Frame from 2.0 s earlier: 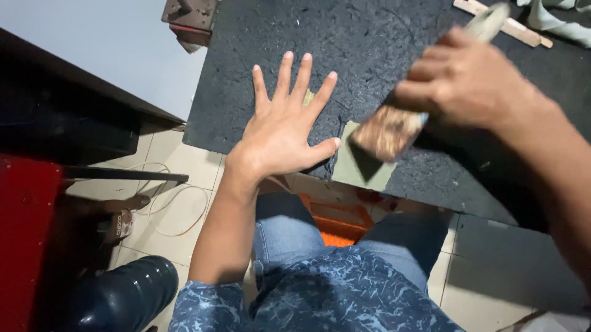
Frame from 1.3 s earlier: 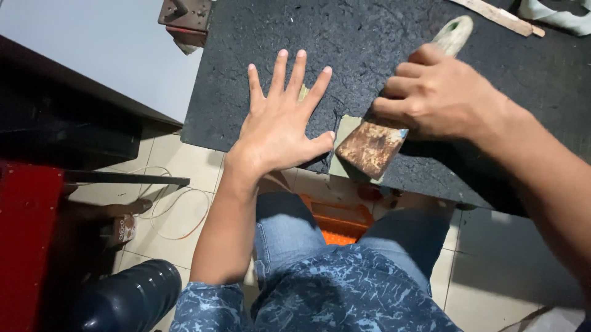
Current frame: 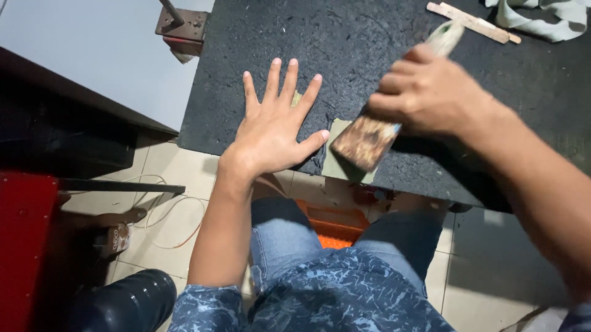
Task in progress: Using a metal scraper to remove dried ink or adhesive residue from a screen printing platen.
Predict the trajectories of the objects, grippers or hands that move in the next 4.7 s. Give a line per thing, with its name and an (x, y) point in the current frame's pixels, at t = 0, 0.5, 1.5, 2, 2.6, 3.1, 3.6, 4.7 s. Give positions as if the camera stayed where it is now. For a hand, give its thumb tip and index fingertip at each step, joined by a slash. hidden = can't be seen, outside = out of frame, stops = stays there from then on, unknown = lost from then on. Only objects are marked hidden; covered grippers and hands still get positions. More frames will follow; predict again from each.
rusty metal scraper with pale handle: (395, 105) (406, 98) (388, 93) (403, 91) (405, 127) (396, 156) (389, 153) (395, 151)
left hand: (325, 132)/(319, 76) (342, 127)/(313, 67) (327, 121)/(316, 72) (325, 119)/(315, 71) (330, 153)/(322, 110) (315, 172)/(320, 126) (323, 177)/(326, 131) (316, 163)/(325, 129)
right hand: (386, 115)/(382, 104) (385, 98)/(389, 98) (378, 107)/(372, 96) (382, 102)/(386, 90) (421, 165)/(393, 107) (394, 174)/(364, 144) (377, 170)/(374, 153) (383, 176)/(356, 140)

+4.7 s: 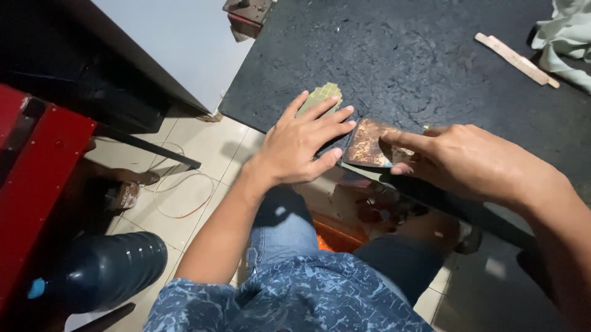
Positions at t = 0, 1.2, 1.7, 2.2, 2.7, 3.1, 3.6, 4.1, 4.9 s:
rusty metal scraper with pale handle: (416, 155) (446, 127) (425, 136) (433, 165) (415, 178) (442, 169) (430, 137) (424, 170) (415, 167)
left hand: (339, 151)/(354, 123) (339, 129)/(349, 96) (351, 146)/(349, 92) (351, 139)/(349, 96) (350, 138)/(350, 96) (350, 131)/(350, 96) (351, 117)/(358, 83) stops
right hand: (399, 175)/(381, 138) (461, 150)/(437, 125) (444, 163)/(439, 133) (445, 189)/(406, 154) (423, 180)/(383, 164) (457, 188)/(414, 147) (450, 157)/(419, 122) (439, 196)/(407, 157) (424, 190)/(399, 159)

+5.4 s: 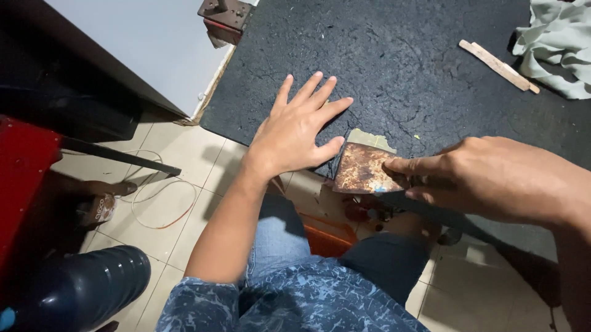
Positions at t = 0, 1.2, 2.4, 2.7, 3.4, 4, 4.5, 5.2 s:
rusty metal scraper with pale handle: (409, 175) (420, 152) (430, 120) (427, 117) (426, 124) (442, 143) (423, 166) (426, 162)
left hand: (340, 140)/(350, 100) (350, 121)/(356, 83) (353, 121)/(355, 76) (352, 119)/(356, 74) (357, 122)/(357, 74) (350, 107)/(357, 75) (342, 133)/(360, 110) (328, 134)/(347, 122)
right hand: (419, 197)/(393, 170) (424, 174)/(399, 147) (426, 141)/(420, 115) (421, 138)/(416, 114) (417, 138)/(419, 116) (449, 169)/(445, 125) (446, 193)/(444, 166) (458, 191)/(442, 158)

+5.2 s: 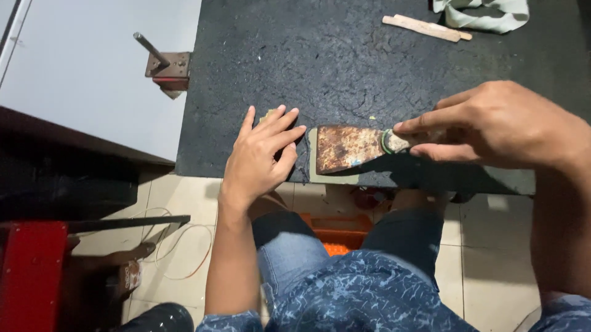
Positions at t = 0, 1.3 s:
rusty metal scraper with pale handle: (386, 142) (376, 155)
left hand: (291, 146)/(305, 130) (281, 128)/(267, 92)
right hand: (422, 160)/(400, 133) (390, 168)/(407, 152)

